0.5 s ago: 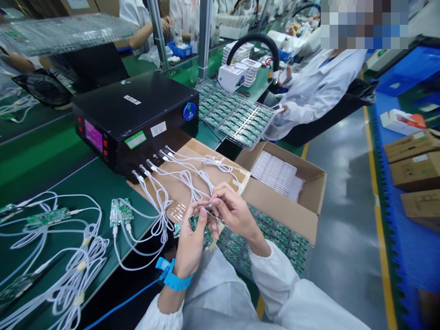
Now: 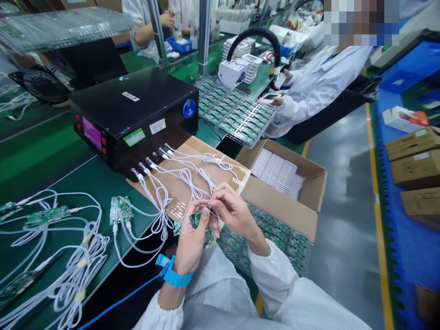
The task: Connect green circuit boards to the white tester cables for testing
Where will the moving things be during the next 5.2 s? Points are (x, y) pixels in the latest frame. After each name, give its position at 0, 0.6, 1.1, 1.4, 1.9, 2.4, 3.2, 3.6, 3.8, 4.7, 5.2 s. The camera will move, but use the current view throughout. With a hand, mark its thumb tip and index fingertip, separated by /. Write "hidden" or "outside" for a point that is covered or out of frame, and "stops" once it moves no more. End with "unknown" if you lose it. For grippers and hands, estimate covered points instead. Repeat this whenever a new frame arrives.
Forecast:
green circuit board: (212, 214) (217, 218) (219, 216) (220, 222) stops
green circuit board: (199, 227) (200, 229) (191, 224) (194, 218) (213, 200) (215, 198) (218, 195) (223, 191) (220, 191) (225, 194) (224, 194)
white tester cable: (210, 159) (210, 159) (210, 159) (210, 159) (213, 159) (215, 159) (208, 161) (219, 158) stops
left hand: (209, 205)/(211, 205) (209, 204)/(214, 211) (186, 201)/(196, 200) (196, 195)/(202, 195) (227, 197)/(213, 188) (230, 195)/(218, 187) (231, 195)/(222, 187) (221, 186)/(224, 182) (223, 187)/(222, 183) (227, 189)/(226, 186) (227, 188)/(225, 187)
right hand: (213, 201)/(210, 205) (232, 226)/(230, 208) (245, 218)/(237, 213) (242, 222)/(235, 218) (242, 196)/(235, 192) (243, 195)/(233, 191) (253, 167)/(253, 169) (239, 169)/(226, 168) (232, 181)/(223, 176) (236, 180)/(229, 179) (236, 181)/(228, 180)

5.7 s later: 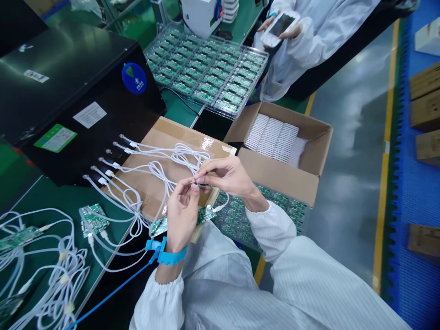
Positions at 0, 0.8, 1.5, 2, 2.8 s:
green circuit board: (201, 184) hidden hidden hidden (211, 170)
white tester cable: (183, 149) (174, 145) stops
left hand: (197, 181)/(201, 179) (98, 252)/(109, 237) (37, 306)/(61, 273) (92, 282)/(108, 255) (194, 245)/(188, 223)
right hand: (195, 183)/(193, 179) (166, 164)/(171, 167) (128, 154)/(134, 152) (127, 153)/(136, 146) (222, 205)/(218, 205)

